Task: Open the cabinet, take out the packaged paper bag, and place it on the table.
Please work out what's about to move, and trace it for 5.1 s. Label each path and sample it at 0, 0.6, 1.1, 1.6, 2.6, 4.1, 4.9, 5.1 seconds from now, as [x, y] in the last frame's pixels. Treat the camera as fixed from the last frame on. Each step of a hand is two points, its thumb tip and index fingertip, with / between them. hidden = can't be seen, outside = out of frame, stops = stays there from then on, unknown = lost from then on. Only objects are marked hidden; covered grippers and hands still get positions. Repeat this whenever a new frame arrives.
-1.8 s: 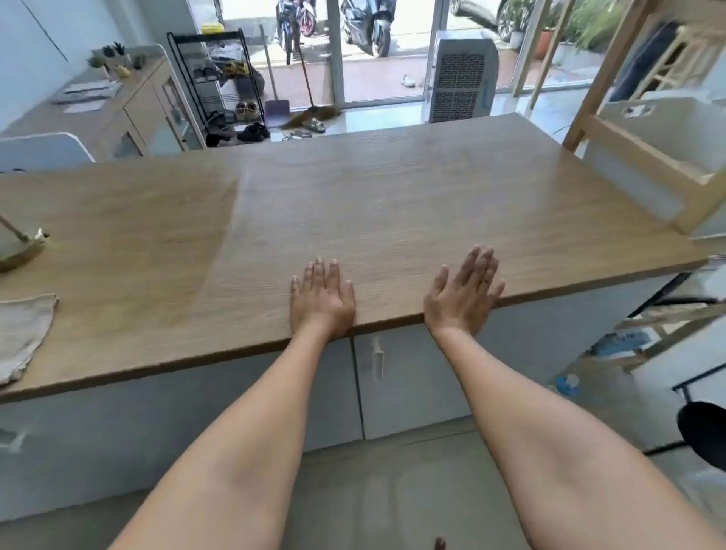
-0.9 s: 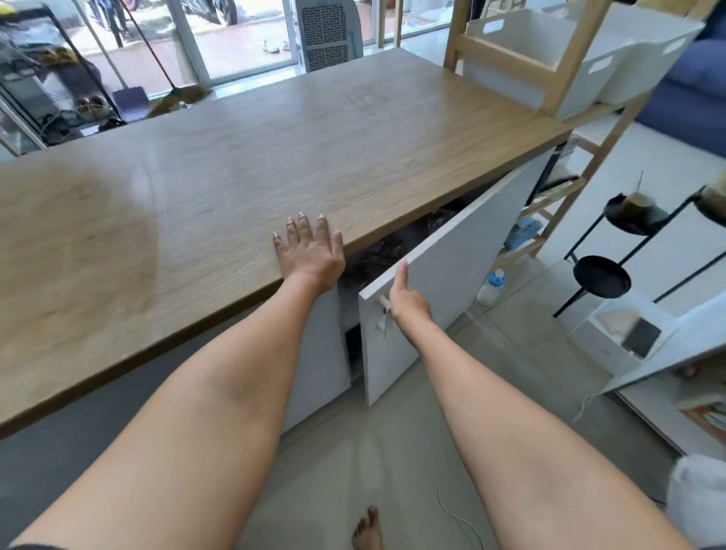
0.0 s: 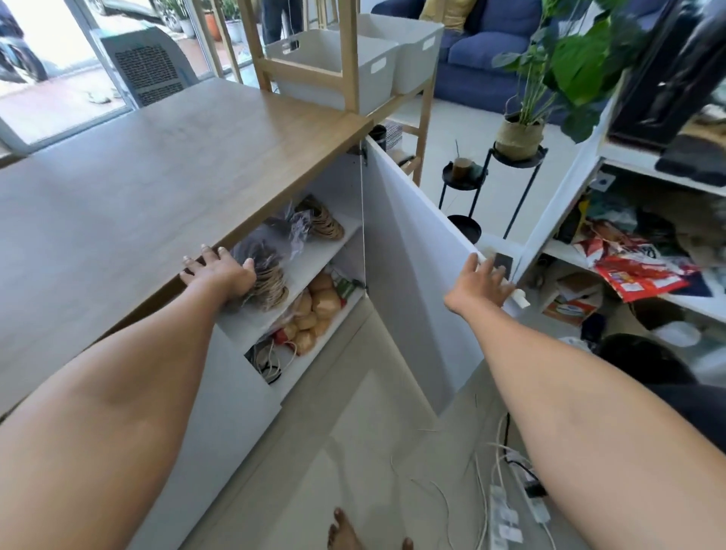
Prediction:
white cabinet door: [429, 278] [407, 253] stops
narrow plastic pack of paper bags: [315, 219] [315, 219] [315, 219] [315, 219] [306, 212] [340, 231] [369, 216] [379, 185]
left hand: [251, 260]/[217, 248] [294, 258]/[273, 240] [306, 233]/[285, 221] [325, 212]/[307, 213] [301, 209]/[268, 206] [323, 208]/[321, 229] [356, 196]/[337, 215] [367, 159]/[350, 184]
right hand: [458, 298]/[481, 254] [392, 257]/[406, 232] [381, 222]/[392, 206] [377, 190]/[383, 187] [318, 200]/[326, 207] [344, 196]/[335, 216] [390, 191]/[375, 206] [404, 156]/[384, 171]

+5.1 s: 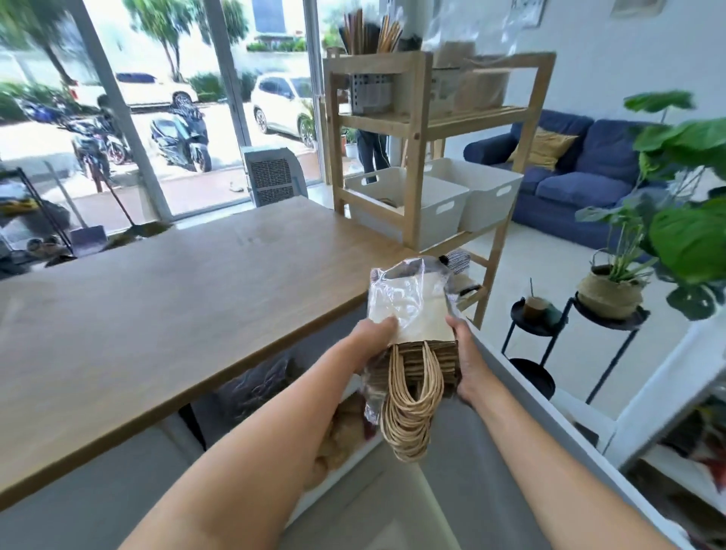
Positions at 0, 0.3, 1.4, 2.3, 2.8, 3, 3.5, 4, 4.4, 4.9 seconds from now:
narrow plastic pack of paper bags: [412, 335] [397, 253] [297, 207] [299, 223] stops
wide plastic pack of paper bags: [252, 391] [252, 391] [252, 391] [252, 391] [252, 391] [252, 391] [252, 391] [252, 391] [261, 379] [266, 386]
left hand: [394, 314]/[375, 330] [380, 231]/[365, 256] [278, 186]/[276, 206] [268, 213]/[259, 231] [309, 295]/[310, 307] [311, 343]/[307, 364] [274, 417]/[264, 428] [248, 405]/[224, 417] [229, 380]/[224, 398] [241, 394]/[248, 403]
right hand: [441, 314]/[418, 323] [432, 231]/[407, 241] [310, 186]/[307, 200] [325, 203]/[325, 209] [336, 258]/[335, 263] [342, 305]/[345, 314] [350, 378]/[356, 382] [312, 358]/[323, 362] [285, 348]/[306, 353] [292, 369]/[299, 373]

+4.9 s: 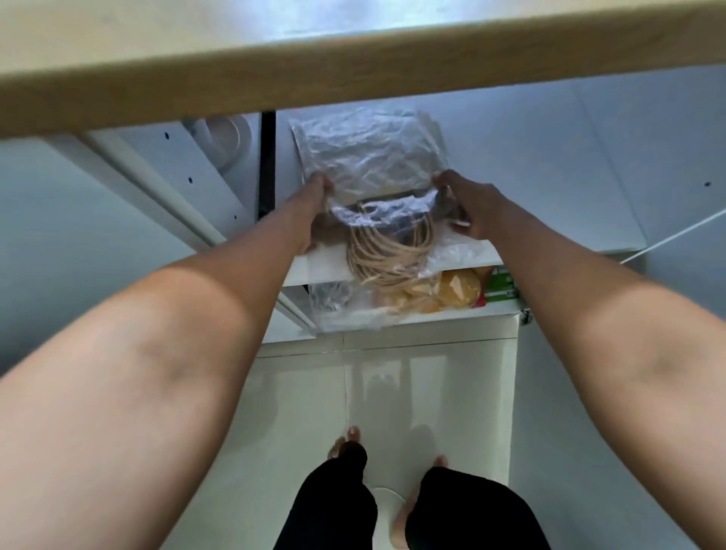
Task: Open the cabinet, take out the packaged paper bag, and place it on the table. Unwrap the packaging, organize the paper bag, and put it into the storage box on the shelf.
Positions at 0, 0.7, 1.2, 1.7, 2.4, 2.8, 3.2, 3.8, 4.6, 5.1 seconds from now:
wide plastic pack of paper bags: [374, 187] [432, 326] [434, 477] hidden hidden hidden hidden outside outside outside
left hand: [332, 181]/[337, 201] [379, 274]/[365, 314] [405, 353]/[387, 366] outside/[548, 414] unknown
right hand: [428, 180]/[436, 194] [492, 298]/[493, 316] [542, 432]/[540, 458] unknown

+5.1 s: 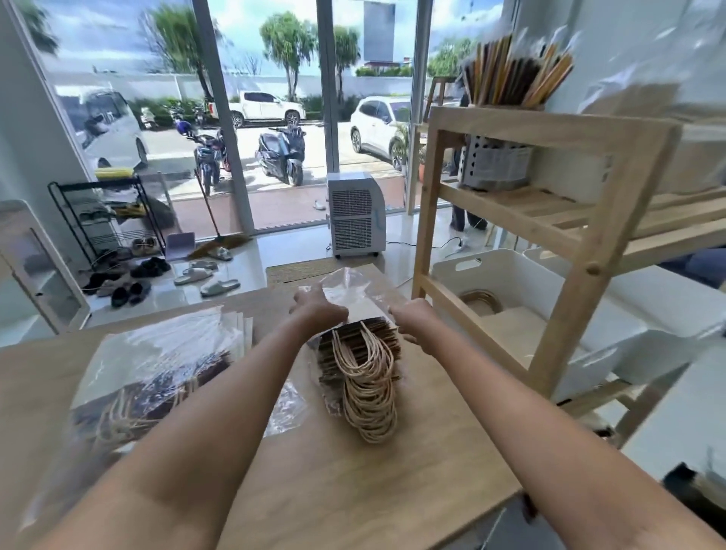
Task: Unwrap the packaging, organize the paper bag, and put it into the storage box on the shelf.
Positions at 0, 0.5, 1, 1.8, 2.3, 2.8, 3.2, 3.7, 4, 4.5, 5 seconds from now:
narrow plastic pack of paper bags: [357, 340] [352, 340] [349, 334] [346, 336] [353, 341] [347, 373] [344, 342] stops
stack of brown paper bags: hidden hidden hidden [348, 320] [354, 326] [383, 332] [486, 383] [484, 434] [467, 425] [456, 423] [450, 430]
left hand: [344, 314]/[317, 286] [336, 298]/[319, 306] [330, 299]/[322, 312] [320, 296]/[322, 316] [328, 296]/[322, 312] [346, 300]/[309, 297] [442, 369]/[431, 280] [468, 433]/[469, 372] [451, 435]/[448, 368] [451, 435]/[445, 372] [443, 447]/[431, 371]
right hand: [391, 309]/[395, 314] [386, 326]/[393, 339] [354, 285]/[371, 329] [334, 312]/[358, 327] [341, 323]/[357, 334] [406, 337]/[422, 339] [530, 408]/[538, 351] [531, 467]/[546, 373] [508, 448]/[554, 356] [528, 358]/[547, 347] [499, 359]/[509, 343]

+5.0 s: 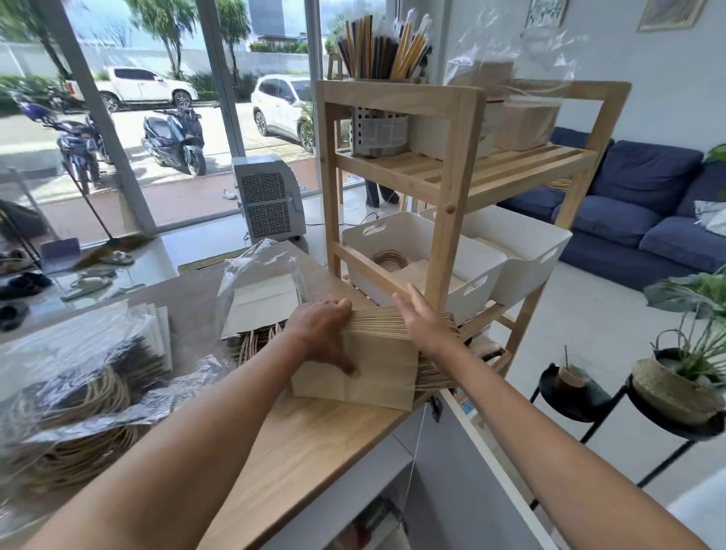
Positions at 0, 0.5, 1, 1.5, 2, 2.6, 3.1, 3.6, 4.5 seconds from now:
stack of brown paper bags: [363, 357] [368, 361] [369, 365] [370, 364] [372, 366] [370, 368] [370, 336] [366, 321] [371, 354]
left hand: [359, 372]/[344, 316] [361, 370]/[347, 318] [360, 375]/[348, 320] [361, 376]/[350, 321] [361, 378]/[349, 321] [359, 377]/[347, 325] [363, 351]/[333, 320] [368, 329]/[347, 313] [352, 368]/[344, 339]
right hand: [391, 290]/[401, 280] [383, 333]/[383, 327] [383, 312]/[387, 328] [395, 343]/[394, 341] [397, 328]/[400, 334] [393, 312]/[401, 341] [431, 353]/[478, 292] [405, 313]/[402, 276] [407, 349]/[399, 312]

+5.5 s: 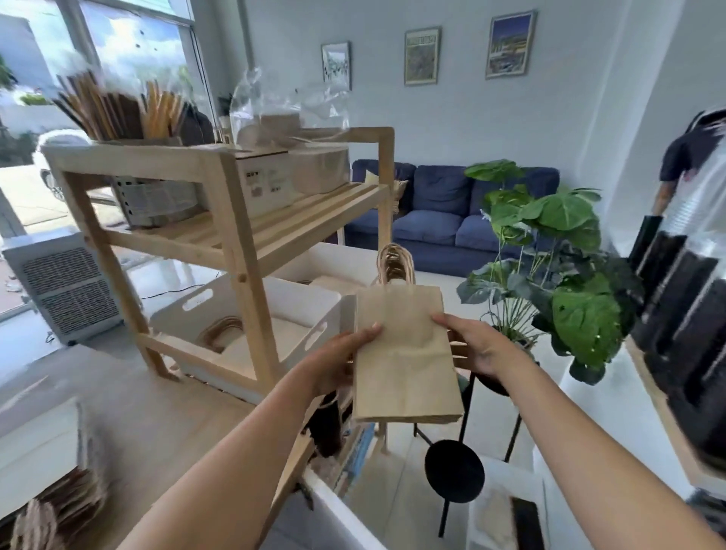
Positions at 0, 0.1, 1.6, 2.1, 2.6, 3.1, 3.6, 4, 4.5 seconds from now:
stack of brown paper bags: [403, 352] [405, 333] [353, 264] [352, 273] [350, 282] [348, 278] stops
left hand: [386, 331]/[381, 340] [391, 311]/[393, 324] [335, 246]/[319, 274] unknown
right hand: [427, 318]/[429, 330] [427, 300]/[432, 314] [401, 250]/[393, 263] [396, 251]/[385, 262] [394, 250]/[383, 256] [396, 251]/[385, 261] [400, 279]/[390, 286] [352, 336]/[346, 340] [109, 487]/[139, 464]

